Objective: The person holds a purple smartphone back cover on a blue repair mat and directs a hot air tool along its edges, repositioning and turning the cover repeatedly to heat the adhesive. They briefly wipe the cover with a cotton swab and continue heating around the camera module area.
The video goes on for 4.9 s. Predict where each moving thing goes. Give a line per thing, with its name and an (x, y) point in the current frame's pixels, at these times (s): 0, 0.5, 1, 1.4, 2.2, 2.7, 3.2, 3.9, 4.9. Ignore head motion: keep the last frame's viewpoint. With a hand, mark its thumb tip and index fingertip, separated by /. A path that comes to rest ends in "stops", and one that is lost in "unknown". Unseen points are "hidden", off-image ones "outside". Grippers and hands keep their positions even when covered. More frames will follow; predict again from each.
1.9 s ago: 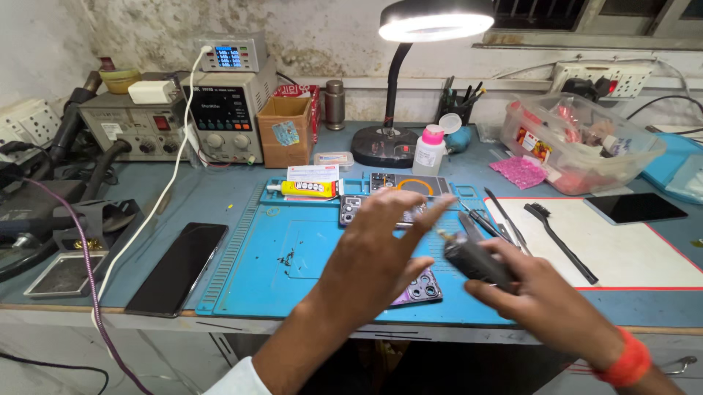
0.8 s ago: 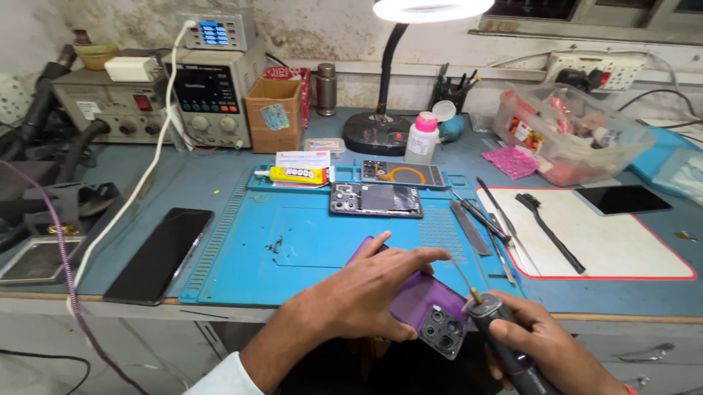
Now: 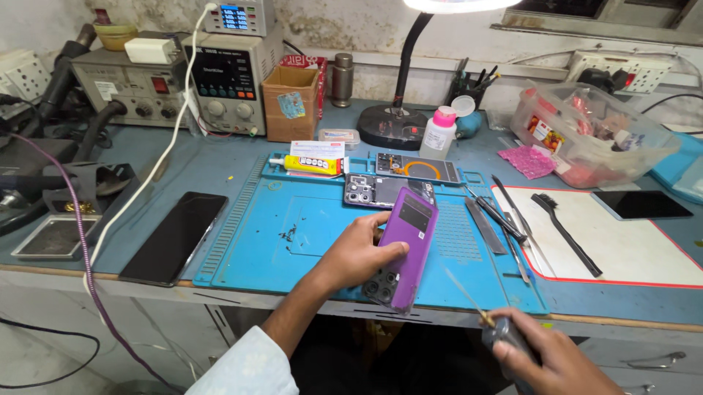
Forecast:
black handheld tool with thin metal rod: (512, 347) (508, 354) (506, 348) (504, 351) (500, 352) (500, 352) (499, 352) (497, 351) (512, 345)
right hand: (494, 344)/(486, 319) (493, 366)/(496, 331) (493, 361)/(496, 328) (489, 367)/(492, 325) (483, 367)/(489, 326) (486, 367)/(491, 327) (487, 367)/(488, 323) (482, 369)/(487, 329) (496, 361)/(505, 327)

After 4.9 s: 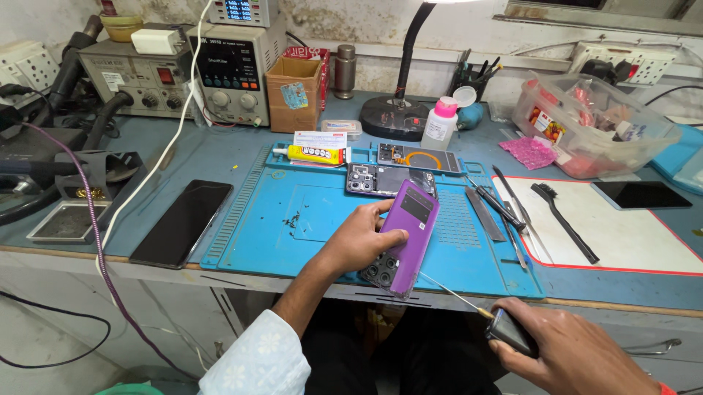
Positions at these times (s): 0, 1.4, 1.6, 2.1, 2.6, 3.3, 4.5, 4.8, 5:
right hand: (495, 347)/(504, 316) (498, 352)/(505, 313) (496, 353)/(503, 318) (491, 354)/(493, 314) stops

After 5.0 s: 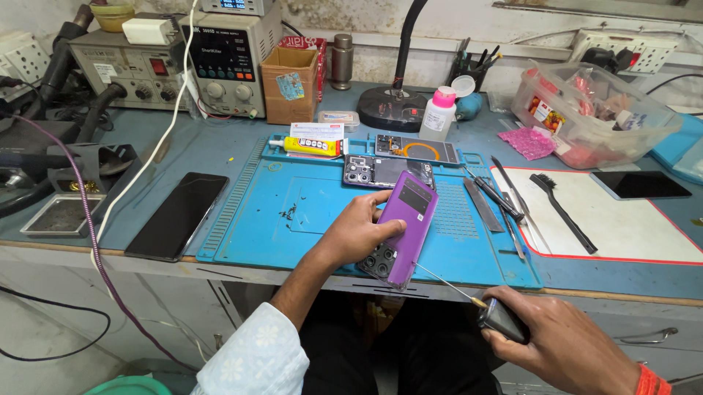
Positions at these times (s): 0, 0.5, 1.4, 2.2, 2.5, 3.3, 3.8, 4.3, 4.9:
purple phone back cover: (401, 229) (395, 239) (392, 243) (392, 243) (392, 243) (403, 231) (402, 230) (393, 224) (390, 218)
black handheld tool with thin metal rod: (503, 320) (507, 317) (487, 303) (510, 306) (508, 307) (515, 318) (506, 335) (506, 336) (489, 347)
left hand: (404, 227)/(408, 196) (383, 228)/(369, 187) (372, 270)/(372, 263) (292, 213)/(291, 210) (289, 209)/(292, 206) (408, 225)/(396, 178) (402, 221)/(390, 177) (393, 214)/(371, 168) (399, 211)/(398, 184)
right hand: (492, 339)/(490, 305) (483, 338)/(484, 301) (463, 330)/(467, 283) (482, 328)/(501, 296) (480, 328)/(499, 299) (500, 338)/(511, 310) (494, 354)/(500, 323) (493, 353)/(498, 322) (471, 353)/(476, 320)

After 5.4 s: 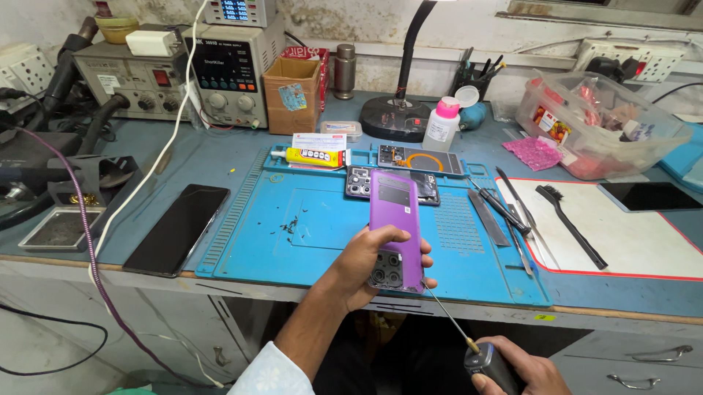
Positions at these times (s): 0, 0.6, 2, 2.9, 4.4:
purple phone back cover: (395, 232) (386, 229) (383, 221) (400, 251) (394, 257)
black handheld tool with thin metal rod: (493, 369) (459, 367) (454, 368) (501, 354) (504, 376)
left hand: (404, 232)/(422, 243) (389, 221)/(415, 229) (392, 216)/(415, 228) (405, 255)/(387, 194) (379, 355)/(371, 347)
right hand: (474, 374)/(479, 341) (458, 365)/(450, 347) (457, 366)/(439, 353) (487, 352)/(483, 327) (517, 394)/(487, 353)

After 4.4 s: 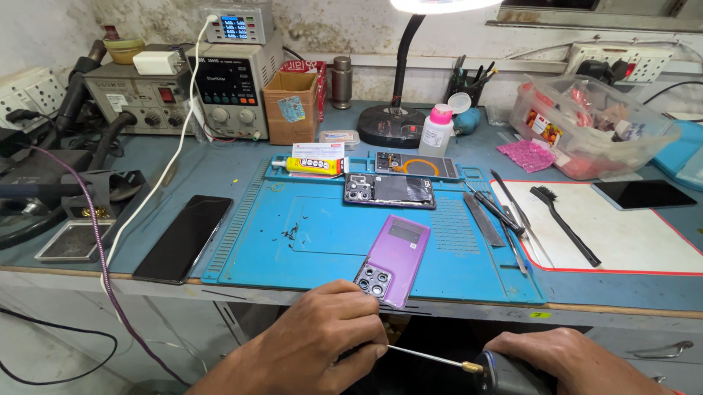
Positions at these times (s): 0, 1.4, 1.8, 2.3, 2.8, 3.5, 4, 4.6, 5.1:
black handheld tool with thin metal rod: (507, 376) (500, 376) (494, 377) (493, 377) (494, 375) (495, 377) (505, 377) (506, 372) (481, 378)
left hand: (381, 356)/(372, 349) (370, 349)/(357, 344) (365, 345)/(353, 342) (365, 341)/(354, 337) (365, 336)/(352, 334) (364, 337)/(353, 336) (367, 337)/(359, 337) (392, 307)/(391, 316) (387, 302)/(391, 311)
right hand: (521, 394)/(490, 355) (519, 388)/(483, 349) (514, 388)/(479, 350) (512, 390)/(479, 350) (510, 386)/(481, 344) (515, 382)/(489, 343) (521, 385)/(494, 346) (508, 383)/(489, 351) (481, 386)/(467, 376)

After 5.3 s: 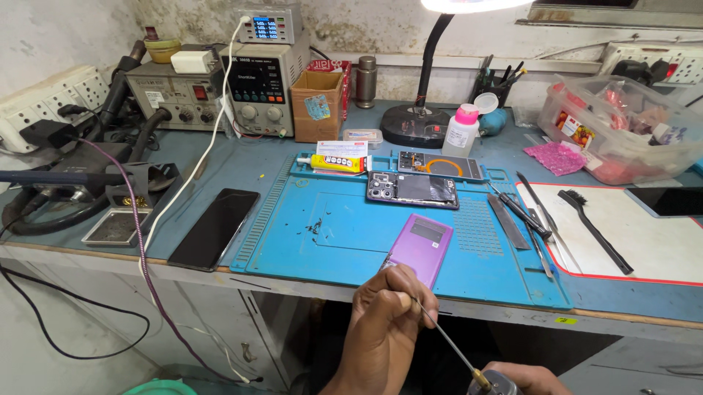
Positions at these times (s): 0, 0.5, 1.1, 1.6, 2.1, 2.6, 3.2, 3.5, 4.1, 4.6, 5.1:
black handheld tool with thin metal rod: (492, 385) (494, 376) (406, 251) (397, 281) (345, 350) (346, 345) (366, 298) (334, 341) (356, 341) (324, 333) (268, 334)
left hand: (404, 299)/(401, 314) (429, 286)/(450, 282) (439, 256)/(443, 245) (426, 281)/(434, 278) (434, 297)/(446, 307) (433, 293)/(444, 309) (404, 264)/(413, 255) (411, 273)/(422, 280) (420, 266)/(445, 272) (374, 266)/(397, 261) (325, 249)/(337, 237)
right hand: (495, 394)/(478, 385) (500, 384)/(474, 372) (509, 244)/(505, 204) (481, 282)/(479, 275) (494, 283)/(493, 275) (478, 269)/(479, 264) (444, 245)/(450, 240) (459, 241)/(453, 262) (486, 208)/(478, 239) (411, 210)/(397, 227) (340, 231)/(333, 220)

